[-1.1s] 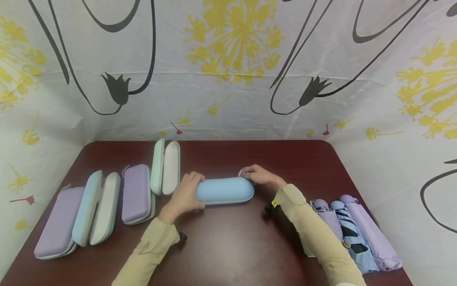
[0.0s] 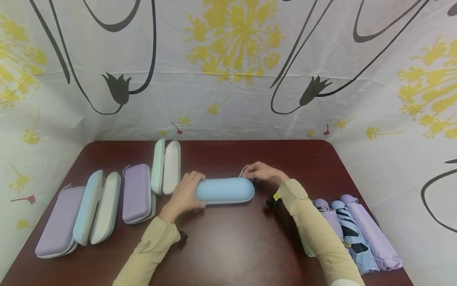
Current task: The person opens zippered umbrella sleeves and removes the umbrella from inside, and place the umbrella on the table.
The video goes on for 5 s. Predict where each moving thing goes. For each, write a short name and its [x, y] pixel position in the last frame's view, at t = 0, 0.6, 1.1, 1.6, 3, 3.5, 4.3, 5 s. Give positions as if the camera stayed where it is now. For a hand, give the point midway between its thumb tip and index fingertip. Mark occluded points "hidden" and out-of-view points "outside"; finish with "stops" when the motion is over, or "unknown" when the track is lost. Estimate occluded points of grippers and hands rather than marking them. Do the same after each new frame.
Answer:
left hand: [208, 191] [208, 192] [209, 191] [210, 191] [216, 196] [218, 198] [220, 203] [225, 197]
right hand: [247, 179] [247, 178] [247, 175] [256, 177] [243, 191] [242, 191] [243, 193] [241, 205]

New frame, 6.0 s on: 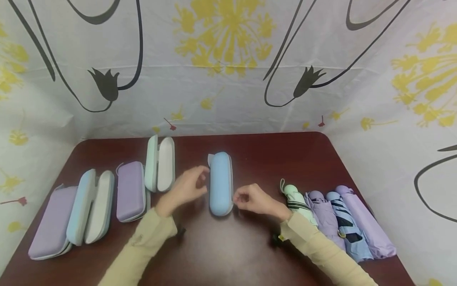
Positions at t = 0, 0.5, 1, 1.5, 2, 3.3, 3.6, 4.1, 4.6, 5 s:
light blue oval zippered case: [221, 184] [223, 185] [222, 186] [224, 185] [228, 183] stops
left hand: [212, 180] [224, 168] [219, 169] [215, 172] [215, 176] [211, 180] [211, 181] stops
right hand: [240, 203] [243, 204] [247, 202] [257, 201] [264, 198] [269, 195] [269, 199] [261, 201] [242, 199] [232, 199]

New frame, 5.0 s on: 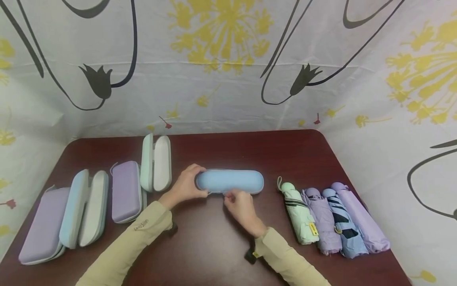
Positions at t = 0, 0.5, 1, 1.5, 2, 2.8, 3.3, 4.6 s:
light blue oval zippered case: [229, 181] [228, 182] [228, 185] [227, 191] [221, 195] [217, 195] stops
plain blue folded umbrella: hidden hidden hidden hidden hidden hidden [225, 187] [226, 196]
left hand: [212, 181] [211, 182] [211, 178] [215, 170] [220, 167] [216, 175] [216, 186] [210, 187]
right hand: [230, 198] [244, 180] [251, 185] [245, 204] [233, 215] [230, 208] [229, 204] [227, 183]

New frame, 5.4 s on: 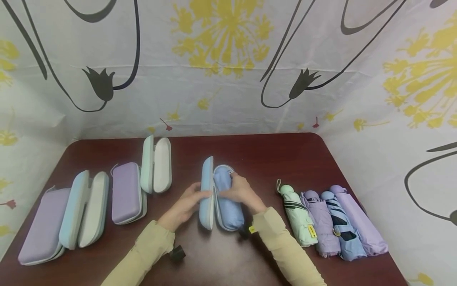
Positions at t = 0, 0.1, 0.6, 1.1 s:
light blue oval zippered case: [213, 195] [213, 195] [209, 192] [202, 181]
plain blue folded umbrella: [228, 199] [228, 198] [245, 195] [266, 211]
left hand: [213, 189] [213, 189] [203, 186] [197, 175]
right hand: [228, 184] [230, 183] [250, 180] [268, 193]

